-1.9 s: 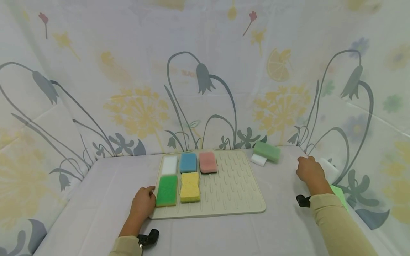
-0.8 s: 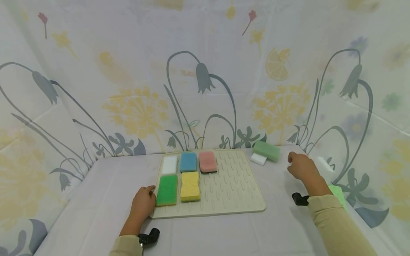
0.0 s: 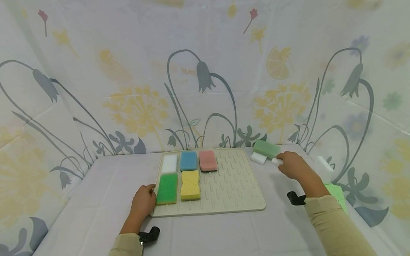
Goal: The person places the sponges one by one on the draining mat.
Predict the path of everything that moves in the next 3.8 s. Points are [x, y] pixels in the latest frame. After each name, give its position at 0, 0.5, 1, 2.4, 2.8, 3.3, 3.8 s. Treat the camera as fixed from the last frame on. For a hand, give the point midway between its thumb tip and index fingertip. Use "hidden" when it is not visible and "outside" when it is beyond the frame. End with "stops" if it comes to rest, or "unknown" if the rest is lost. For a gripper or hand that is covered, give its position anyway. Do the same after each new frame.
white rectangular sponge: [277, 161] [273, 162] [264, 163] [240, 169] [230, 172] [218, 173] [210, 174]
right hand: [279, 161] [274, 162] [264, 163] [240, 168] [232, 171] [221, 173] [212, 173]

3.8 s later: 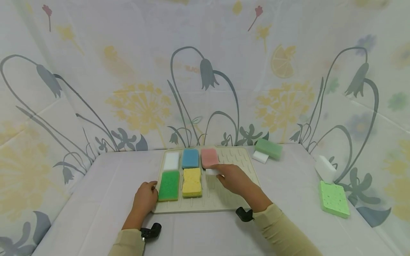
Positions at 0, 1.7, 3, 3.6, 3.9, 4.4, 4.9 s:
white rectangular sponge: [212, 172] [210, 180] stops
right hand: [214, 171] [209, 189] [218, 176] [236, 159] [246, 155] [258, 152] [266, 151]

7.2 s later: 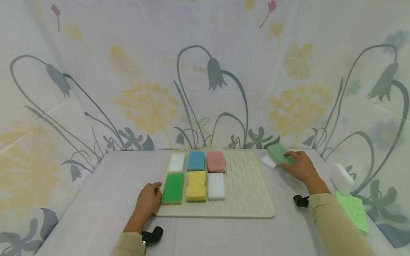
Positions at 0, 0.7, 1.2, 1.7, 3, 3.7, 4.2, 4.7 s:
pale green sponge: [281, 154] [275, 156] [265, 159] [256, 160] [239, 162] [233, 160] stops
right hand: [283, 159] [277, 161] [268, 164] [259, 166] [241, 164] [235, 162] [232, 165] [230, 165]

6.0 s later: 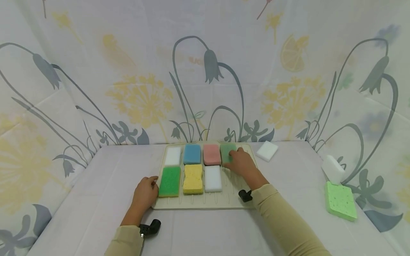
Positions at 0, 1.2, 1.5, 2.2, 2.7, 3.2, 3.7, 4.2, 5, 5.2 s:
right hand: [228, 159] [247, 150] [254, 149] [260, 152] [258, 154] [260, 157] [262, 159] [263, 160] [257, 165] [256, 166]

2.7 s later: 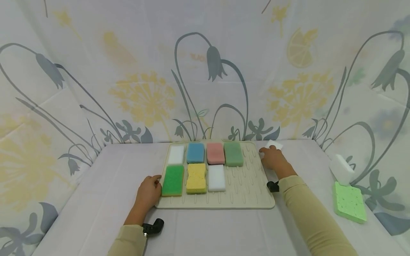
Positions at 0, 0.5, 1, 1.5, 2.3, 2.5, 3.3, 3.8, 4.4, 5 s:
white rectangular sponge: [273, 147] [272, 148] [273, 149] [273, 150] [267, 153] [266, 153] [258, 161] [250, 166] [246, 170] [238, 174]
right hand: [262, 153] [264, 156] [267, 158] [267, 160] [262, 165] [261, 166] [254, 175] [246, 180] [241, 183] [233, 187]

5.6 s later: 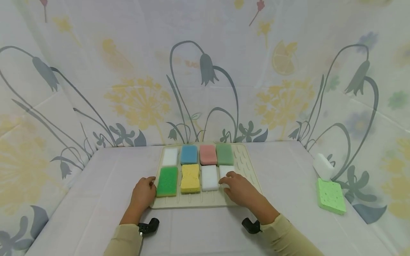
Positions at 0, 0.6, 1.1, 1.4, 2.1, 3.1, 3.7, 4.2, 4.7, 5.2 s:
right hand: [224, 186] [225, 187] [224, 186] [224, 186] [225, 186] [249, 170] [269, 158] [284, 150] [299, 143] [313, 139]

